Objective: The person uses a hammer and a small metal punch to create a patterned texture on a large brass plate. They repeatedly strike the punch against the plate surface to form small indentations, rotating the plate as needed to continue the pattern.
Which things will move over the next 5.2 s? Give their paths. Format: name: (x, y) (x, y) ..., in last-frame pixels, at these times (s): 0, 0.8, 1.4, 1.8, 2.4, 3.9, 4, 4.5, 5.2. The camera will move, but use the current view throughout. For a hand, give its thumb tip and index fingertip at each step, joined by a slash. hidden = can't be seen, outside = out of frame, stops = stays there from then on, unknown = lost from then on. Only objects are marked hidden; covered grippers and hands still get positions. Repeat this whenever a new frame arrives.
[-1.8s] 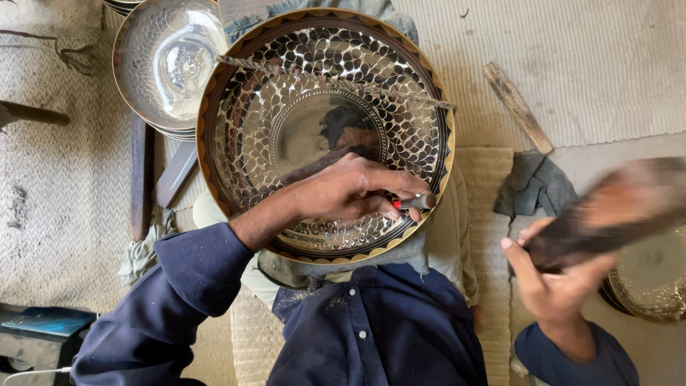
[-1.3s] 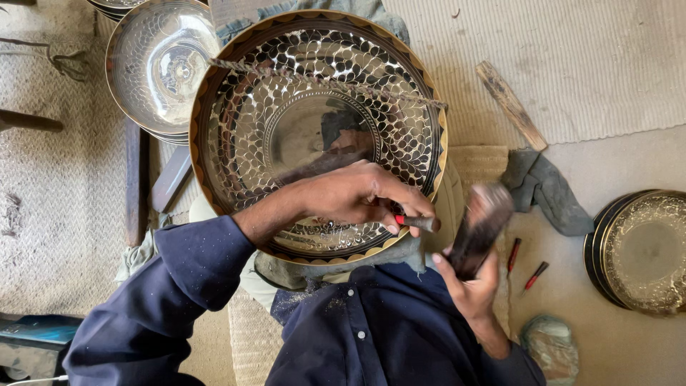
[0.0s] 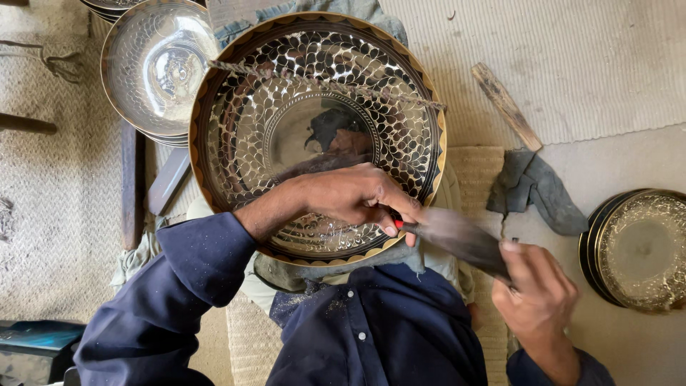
dark wooden mallet: (472, 242) (480, 244) (479, 226) (474, 223) (495, 163) (426, 169) (425, 161) (424, 174) (435, 147)
metal punch with red tape: (409, 226) (413, 227) (419, 218) (360, 196) (377, 198) stops
left hand: (396, 235)/(429, 235) (397, 235)/(436, 228) (392, 220)/(440, 216) (373, 212)/(364, 175) (376, 218)/(379, 180) (371, 213)/(370, 183) stops
right hand: (505, 274)/(507, 245) (514, 268)/(518, 241) (501, 262)/(512, 222) (433, 234)/(448, 227) (491, 200)/(535, 145) (472, 190)/(441, 140) (471, 187)/(443, 137) (476, 191)/(442, 151) (471, 185)/(454, 122)

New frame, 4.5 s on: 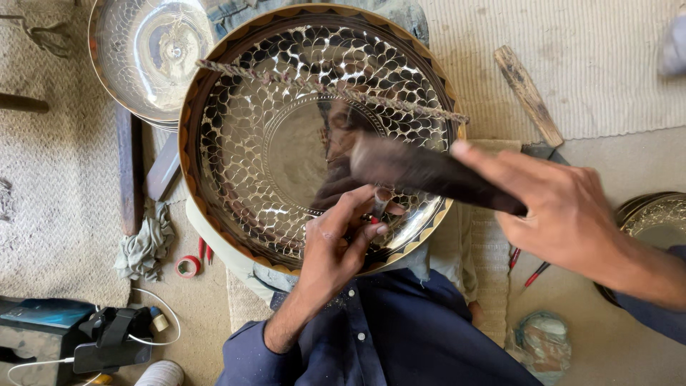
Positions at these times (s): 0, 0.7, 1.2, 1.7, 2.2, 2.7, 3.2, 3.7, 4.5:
dark wooden mallet: (442, 176) (459, 147) (504, 97) (437, 149) (464, 170) (430, 132) (460, 174) (432, 145) (498, 153)
metal punch with red tape: (379, 207) (381, 204) (364, 203) (371, 201) (360, 205) (360, 201) (361, 210) (366, 200) (297, 203)
left hand: (380, 223)/(383, 189) (379, 224)/(382, 189) (375, 217)/(360, 186) (378, 220)/(372, 191) (373, 214)/(358, 188) (374, 214)/(358, 188) (373, 215)/(357, 191) (375, 214)/(364, 184) (320, 213)/(294, 187)
right hand: (500, 197)/(467, 155) (496, 193)/(487, 122) (499, 182)/(531, 83) (502, 178)/(454, 122) (510, 179)/(438, 146) (491, 183)/(449, 97) (520, 174)/(434, 144) (506, 177)/(437, 122) (480, 198)/(507, 136)

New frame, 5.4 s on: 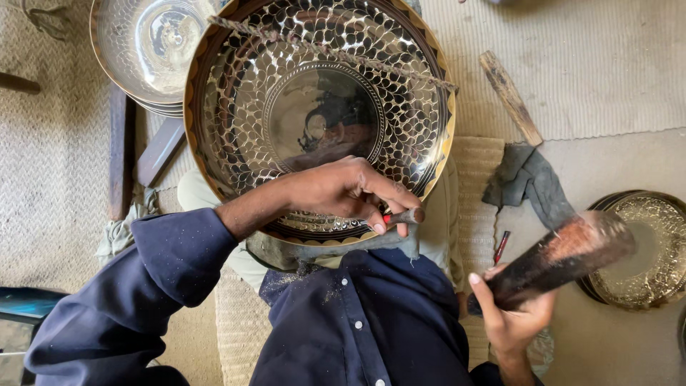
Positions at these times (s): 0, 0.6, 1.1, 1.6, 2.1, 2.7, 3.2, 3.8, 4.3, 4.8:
dark wooden mallet: (555, 261) (513, 249) (544, 246) (482, 219) (544, 204) (517, 207) (465, 219) (486, 193) (589, 250) (472, 196)
metal punch with red tape: (403, 217) (407, 226) (406, 214) (404, 212) (406, 213) (405, 215) (399, 219) (390, 194) (395, 207) (397, 199)
left hand: (386, 229)/(428, 207) (385, 238)/(426, 219) (390, 229)/(427, 207) (385, 221)/(432, 202) (388, 226)/(425, 204) (383, 224)/(421, 206) (386, 231)/(412, 214) (384, 218)/(404, 182) (381, 226)/(410, 199) (388, 221)/(409, 186)
right hand: (479, 274)/(530, 257) (492, 267)/(530, 250) (501, 258)/(563, 233) (506, 250)/(513, 208) (513, 245)/(532, 193) (510, 239)/(528, 194) (503, 239)/(522, 189) (439, 228)/(469, 211) (515, 239)/(573, 220) (494, 234)/(506, 185)

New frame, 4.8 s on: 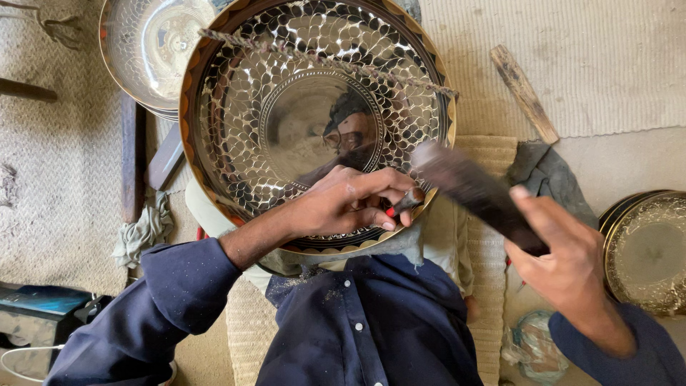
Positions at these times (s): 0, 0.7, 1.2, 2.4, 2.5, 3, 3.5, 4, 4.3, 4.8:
dark wooden mallet: (482, 198) (523, 160) (466, 192) (466, 178) (494, 153) (484, 146) (460, 166) (505, 128) (501, 164) (586, 136)
metal punch with red tape: (404, 204) (406, 202) (403, 205) (399, 192) (401, 188) (400, 186) (399, 186) (401, 188) (374, 172) (387, 182)
left hand: (395, 226)/(417, 191) (398, 226)/(419, 186) (395, 227)/(417, 190) (392, 210)/(409, 167) (391, 210)/(409, 171) (393, 206)/(406, 165) (389, 205)/(405, 168) (388, 206)/(405, 169) (378, 191)/(379, 158) (386, 204)/(391, 169)
right hand: (506, 237)/(518, 188) (503, 227)/(535, 145) (513, 221)/(492, 175) (511, 214)/(493, 160) (495, 207)/(514, 134) (498, 198)/(514, 129) (506, 194)/(495, 139) (500, 198)/(528, 115) (467, 203)/(507, 159) (491, 196)/(573, 150)

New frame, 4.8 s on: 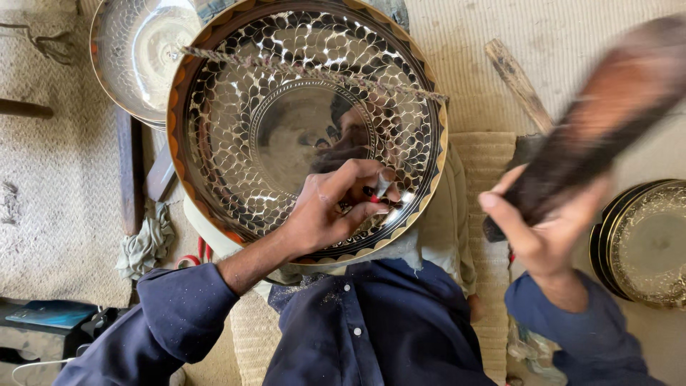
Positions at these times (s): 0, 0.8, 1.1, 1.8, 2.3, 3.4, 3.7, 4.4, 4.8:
dark wooden mallet: (587, 129) (448, 167) (465, 107) (453, 163) (450, 133) (433, 104) (438, 146) (468, 98) (468, 108)
metal punch with red tape: (381, 186) (376, 192) (379, 182) (375, 189) (377, 184) (369, 176) (369, 179) (370, 176) (373, 175)
left hand: (380, 208)/(384, 172) (381, 203)/(376, 174) (375, 201)/(370, 167) (378, 202)/(376, 172) (376, 203)/(372, 170) (374, 198)/(363, 164) stops
right hand: (490, 195)/(574, 144) (482, 173)/(469, 125) (488, 178)/(497, 95) (506, 171)/(455, 134) (493, 182)/(483, 109) (479, 158)/(480, 94) (498, 159)/(456, 120) (491, 172)/(505, 83) (496, 170)/(505, 83)

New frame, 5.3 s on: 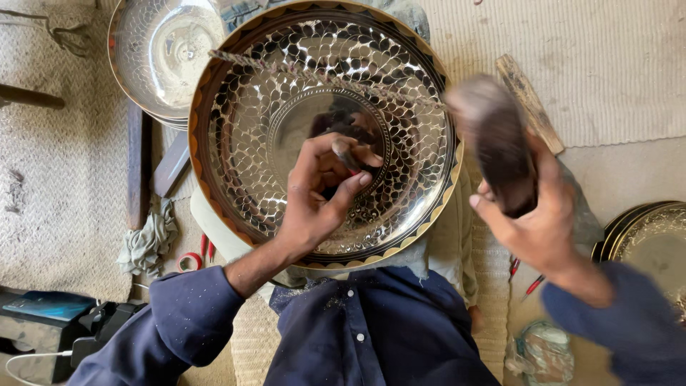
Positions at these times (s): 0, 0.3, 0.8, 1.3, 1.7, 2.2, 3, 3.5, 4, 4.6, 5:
dark wooden mallet: (495, 146) (518, 191) (606, 230) (506, 133) (492, 130) (454, 172) (585, 104) (527, 180) (605, 285) (550, 176) (560, 157)
metal punch with red tape: (347, 158) (370, 164) (389, 179) (391, 178) (391, 178) (381, 186) (391, 176) (409, 192) (418, 200) (417, 191) (417, 190)
left hand: (360, 174)/(350, 149) (377, 186)/(373, 149) (382, 199)/(392, 164) (385, 199)/(393, 163) (383, 199)/(392, 164) (386, 200)/(397, 171) (386, 196)/(391, 162) (391, 205)/(418, 179) (395, 212)/(429, 190) (397, 206)/(428, 175) (397, 204)/(427, 173)
right hand: (478, 194)/(509, 139) (445, 220)/(483, 184) (523, 211)/(643, 192) (503, 202)/(510, 142) (496, 199)/(500, 136) (501, 184)/(507, 126) (510, 184)/(544, 123) (512, 209)/(578, 181) (546, 245)/(681, 270) (501, 223)/(549, 175) (508, 223)/(531, 172)

